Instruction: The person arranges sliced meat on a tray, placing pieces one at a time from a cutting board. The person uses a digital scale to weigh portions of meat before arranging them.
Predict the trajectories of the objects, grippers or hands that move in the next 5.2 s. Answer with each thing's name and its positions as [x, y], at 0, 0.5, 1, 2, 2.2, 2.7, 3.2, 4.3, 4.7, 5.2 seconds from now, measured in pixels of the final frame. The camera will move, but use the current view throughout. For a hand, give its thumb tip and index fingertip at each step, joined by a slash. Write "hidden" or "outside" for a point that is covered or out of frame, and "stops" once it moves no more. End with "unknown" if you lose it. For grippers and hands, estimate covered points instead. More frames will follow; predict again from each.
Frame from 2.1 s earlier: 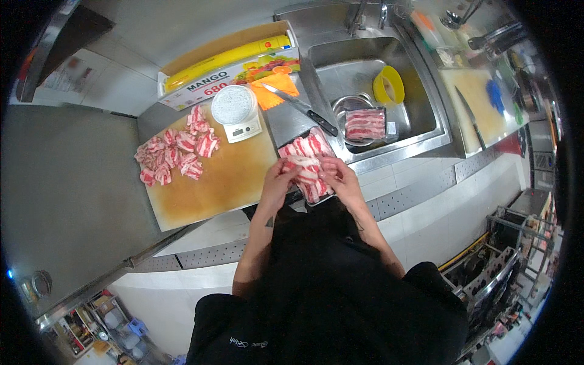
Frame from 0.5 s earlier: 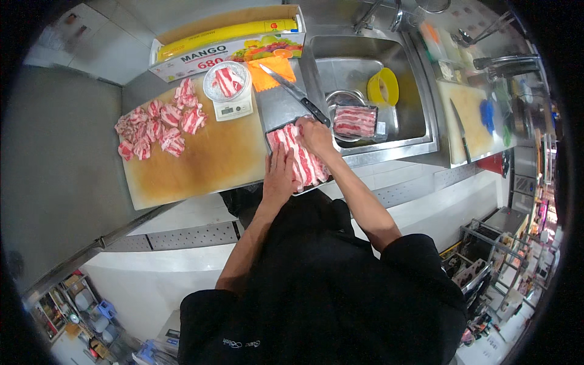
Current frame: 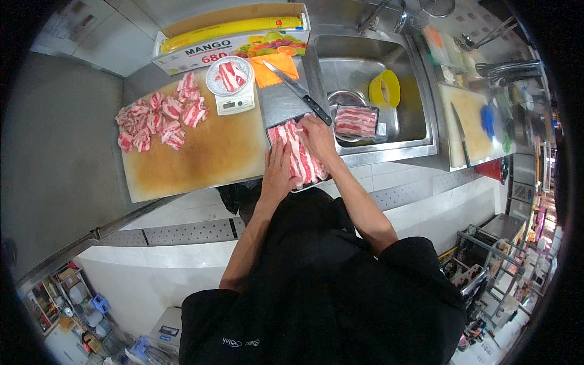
folded meat slices: [301, 151] [297, 150] [308, 150] [305, 163] [302, 165] [301, 162] [292, 156] [224, 76] stops
left hand: [302, 180]/[287, 144] [304, 179]/[283, 141] [301, 178]/[283, 141] [293, 157]/[296, 154] [289, 153]/[300, 152] [296, 159]/[300, 156] [285, 155]/[288, 149] [221, 70]/[212, 62] [222, 89]/[218, 77] [302, 177]/[296, 150]
right hand: [299, 132]/[302, 126] [291, 149]/[299, 138] [305, 139]/[304, 141] [315, 166]/[315, 159] [313, 162]/[312, 157] [306, 156]/[309, 152] [302, 160]/[305, 152] [323, 156]/[321, 149] [325, 159]/[325, 151] [309, 128]/[307, 122]

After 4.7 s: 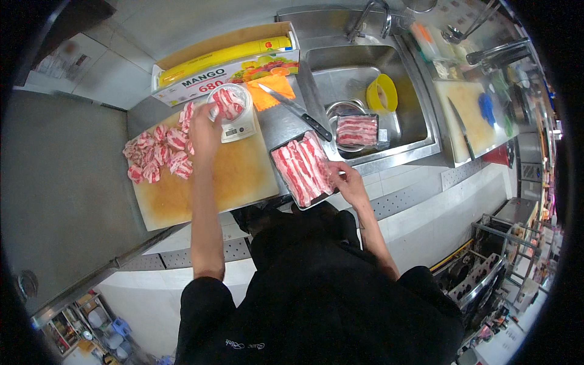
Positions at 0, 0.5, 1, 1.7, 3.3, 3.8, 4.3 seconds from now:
streaky meat slice: hidden [320, 165] [315, 164] [330, 171] [324, 174] [321, 171] [337, 173]
left hand: [222, 117]/[217, 106] [309, 193]/[300, 167] [305, 184]/[299, 165] [305, 190]/[301, 165] [301, 191]/[299, 203] [219, 96]/[224, 86] [232, 96]/[210, 95]
right hand: [329, 174]/[328, 166] [310, 144]/[308, 139] [305, 154]/[307, 146] [343, 158]/[341, 149] [340, 159]/[338, 155] [329, 161]/[327, 158] [345, 164]/[343, 160]

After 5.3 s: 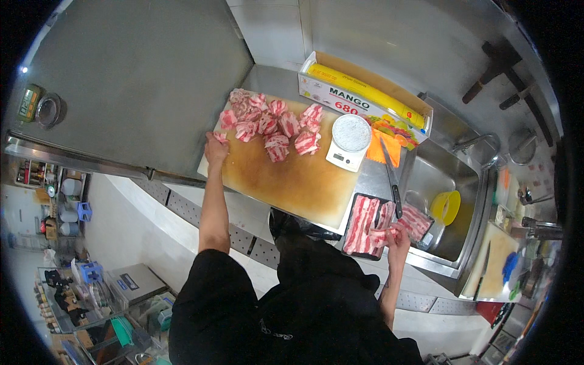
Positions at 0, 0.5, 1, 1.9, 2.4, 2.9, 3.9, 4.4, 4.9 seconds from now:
streaky meat slice: [382, 237] [377, 217] [352, 135] [352, 135] [352, 135] [352, 135] [352, 135] hidden hidden
bunch of meat slices: hidden hidden [362, 225] [363, 217] [378, 224] [377, 226] [356, 121] [351, 131] [350, 132]
left hand: [227, 142]/[214, 135] [233, 138]/[214, 129] [265, 211]/[262, 198] [347, 220]/[346, 210] [363, 236]/[364, 223] [370, 216]/[376, 214] [357, 121]/[363, 114] [344, 123]/[345, 110] [302, 235]/[301, 229]
right hand: [389, 232]/[391, 227] [383, 212]/[386, 207] [378, 142]/[383, 139] [357, 207]/[363, 207] [389, 221]/[392, 212] [388, 225]/[387, 220] [377, 239]/[376, 236] [379, 239]/[379, 236] [367, 209]/[370, 202]

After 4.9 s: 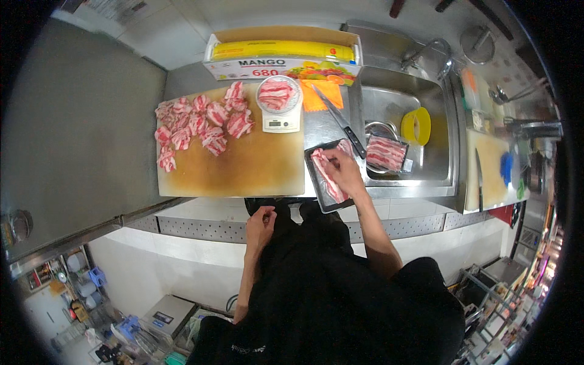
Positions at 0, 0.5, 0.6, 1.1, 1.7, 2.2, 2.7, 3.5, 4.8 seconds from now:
bunch of meat slices: [276, 94] [278, 93] [278, 94] [277, 94] [285, 94] [258, 138] [254, 148] stops
streaky meat strips: [330, 175] [330, 175] [330, 175] [330, 175] [330, 175] [330, 175] [327, 162] [331, 162] [281, 94]
left hand: [273, 212]/[271, 206] [244, 203]/[241, 194] [240, 202]/[236, 194] [226, 195]/[225, 187] [227, 193]/[225, 185] [231, 192]/[230, 184] [271, 180]/[273, 172] [321, 200]/[327, 179] [274, 95]/[288, 83]
right hand: [326, 162]/[327, 154] [296, 97]/[297, 87] [294, 98]/[294, 87] [284, 89]/[295, 79] [282, 92]/[302, 83] [260, 136]/[264, 130] [320, 173]/[337, 161] [332, 181]/[342, 172] [346, 199]/[348, 207]

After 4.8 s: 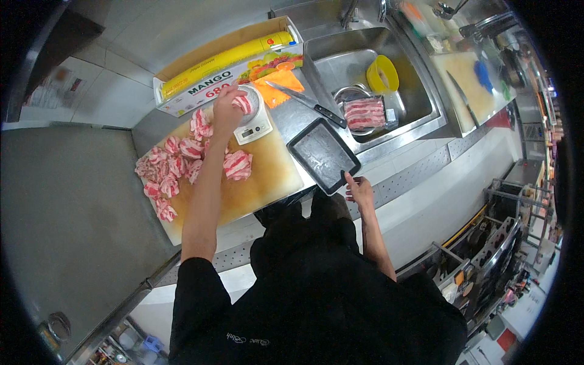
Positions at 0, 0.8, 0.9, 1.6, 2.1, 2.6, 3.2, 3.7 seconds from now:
black plastic tray: [324, 156] [361, 199] [361, 205] [313, 200] hidden hidden hidden hidden
black-handled knife: [308, 103] [308, 103] [308, 103] [308, 103] [308, 103] [307, 107] [463, 145] [430, 132]
sealed pack of sliced meat: [366, 113] [366, 113] [366, 113] [366, 113] [366, 113] [366, 113] [354, 112] [357, 102]
left hand: [235, 107]/[243, 90] [280, 94]/[279, 95] [279, 94]/[278, 94] [225, 107]/[221, 103] [226, 105]/[225, 101] [332, 166]/[330, 162] [380, 126]/[379, 123] [366, 95]/[361, 93]
right hand: [346, 175]/[351, 181] [374, 225]/[373, 230] [373, 232]/[372, 236] [324, 205]/[325, 211] [323, 190]/[328, 199] [313, 123]/[320, 118] [456, 168]/[454, 178] [424, 151]/[428, 147]

